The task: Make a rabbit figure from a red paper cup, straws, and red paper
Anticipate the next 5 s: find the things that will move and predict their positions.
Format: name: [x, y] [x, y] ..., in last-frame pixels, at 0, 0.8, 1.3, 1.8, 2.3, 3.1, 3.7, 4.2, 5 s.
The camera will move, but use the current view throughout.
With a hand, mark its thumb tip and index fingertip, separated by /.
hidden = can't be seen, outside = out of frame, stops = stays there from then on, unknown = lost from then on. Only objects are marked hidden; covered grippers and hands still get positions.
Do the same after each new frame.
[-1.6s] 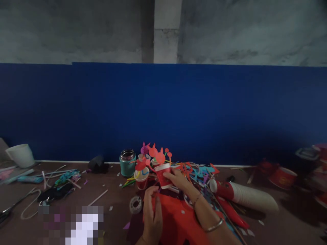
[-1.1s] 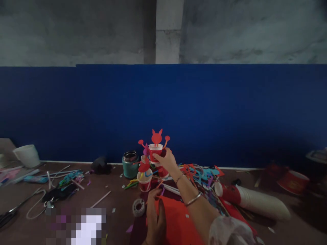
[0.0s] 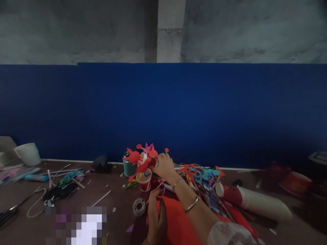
red paper cup rabbit figure: [145, 161] [146, 157] [145, 163] [150, 151] [150, 155] stops
red paper cup: [222, 191] [222, 191] [222, 191] [222, 191] [222, 191] [222, 191] [221, 191] [209, 193] [186, 195]
left hand: [160, 198]/[162, 190] [160, 198]/[163, 193] [160, 198]/[163, 191] [160, 197]/[164, 193] [160, 199]/[163, 193] [172, 208]/[176, 198] [214, 194]/[218, 180] unknown
right hand: [150, 166]/[154, 159] [150, 164]/[158, 160] [153, 169]/[150, 154] [152, 159]/[155, 158] [150, 165]/[155, 162] [238, 201]/[230, 178] [236, 203]/[222, 181] [229, 203]/[218, 182] [234, 199]/[225, 185]

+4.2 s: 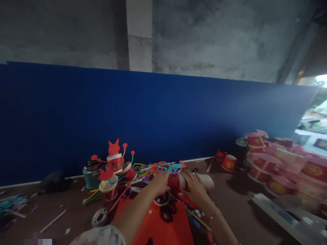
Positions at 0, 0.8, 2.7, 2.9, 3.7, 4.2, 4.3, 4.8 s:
red paper cup: [169, 184] [147, 192] [131, 197] [132, 197] [134, 198] stops
black-handled scissors: [167, 210] [167, 210] [157, 200] [156, 214] stops
right hand: [186, 189]/[179, 173] [188, 184]/[183, 174] [155, 195]/[151, 202] [161, 205]/[150, 220] unknown

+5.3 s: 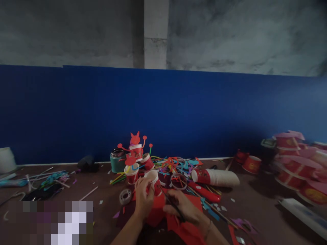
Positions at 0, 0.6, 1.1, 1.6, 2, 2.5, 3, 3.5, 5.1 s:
black-handled scissors: [171, 202] [171, 202] [169, 203] [174, 196] [176, 195] [176, 193] [175, 202] [175, 199] [176, 197]
left hand: [151, 184]/[154, 183] [151, 183]/[154, 182] [152, 185]/[155, 183] [155, 183]/[145, 170] [156, 185]/[151, 171] [158, 185]/[150, 173] [152, 179]/[148, 170] [150, 178]/[145, 168] [157, 182]/[153, 172]
right hand: [164, 209]/[168, 207] [165, 202]/[167, 204] [160, 210]/[164, 206] [172, 188]/[169, 196] [172, 190]/[171, 197] [171, 191]/[173, 197] [167, 207]/[170, 203] [172, 193]/[169, 200] [170, 196]/[168, 199]

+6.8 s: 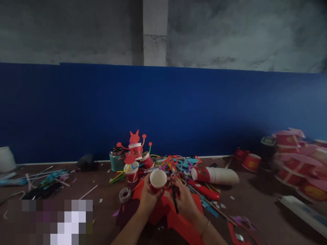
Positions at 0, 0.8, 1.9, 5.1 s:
black-handled scissors: [174, 193] [182, 201] hidden [176, 198]
left hand: [162, 188]/[155, 173] [158, 186]/[157, 180] [156, 184]/[155, 181] [156, 186]/[159, 186]
right hand: [166, 192]/[166, 181] [178, 202]/[173, 201] unknown

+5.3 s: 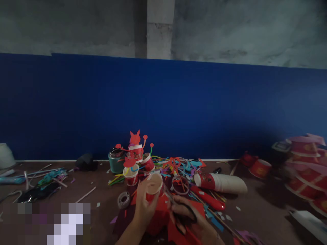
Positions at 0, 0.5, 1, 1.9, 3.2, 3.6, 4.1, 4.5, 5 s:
red paper cup: [154, 187] [156, 187] [157, 181] [157, 181] [157, 192] [157, 185] [160, 186] [160, 186] [158, 184]
black-handled scissors: [178, 209] [177, 206] [179, 204] [174, 207] [174, 209] [176, 203] [181, 206] [184, 207] [185, 195]
left hand: [156, 191]/[153, 183] [155, 187]/[152, 178] [155, 187]/[148, 173] [153, 185]/[151, 175] [152, 185]/[154, 178] [158, 191]/[152, 177] [161, 195]/[155, 180] [161, 193]/[155, 180] [156, 187]/[151, 178]
right hand: [174, 205]/[170, 208] [171, 212]/[171, 210] [176, 200]/[171, 202] [166, 216]/[168, 212] [169, 209]/[167, 210] [170, 203]/[169, 205] [178, 200]/[176, 209] [178, 203]/[178, 209] [178, 191]/[177, 193]

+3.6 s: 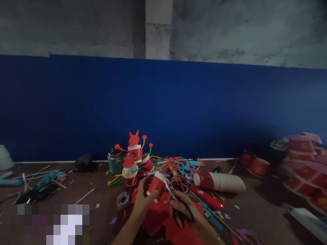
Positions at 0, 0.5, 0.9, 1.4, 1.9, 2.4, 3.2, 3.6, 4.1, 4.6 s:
red paper cup: [157, 185] [159, 186] [159, 186] [158, 184] [165, 193] [166, 193] [165, 192] [166, 192] [162, 188] [159, 181]
black-handled scissors: [176, 203] [181, 205] [183, 206] [184, 194] [182, 198] [183, 198] [181, 197] [182, 197] [182, 196] [175, 189]
left hand: [157, 190]/[151, 177] [160, 194]/[155, 180] [161, 193]/[154, 180] [155, 187]/[150, 178] [163, 200]/[159, 185] [164, 202]/[160, 185] [163, 199]/[158, 185] [165, 201]/[160, 186] [157, 188]/[155, 183] [150, 180]/[159, 184]
right hand: [169, 202]/[169, 205] [177, 200]/[175, 208] [177, 202]/[177, 208] [177, 191]/[176, 192] [172, 197]/[174, 201] [172, 197]/[175, 202] [173, 198]/[176, 203] [174, 200]/[177, 204] [171, 193]/[174, 198] [166, 185]/[169, 189]

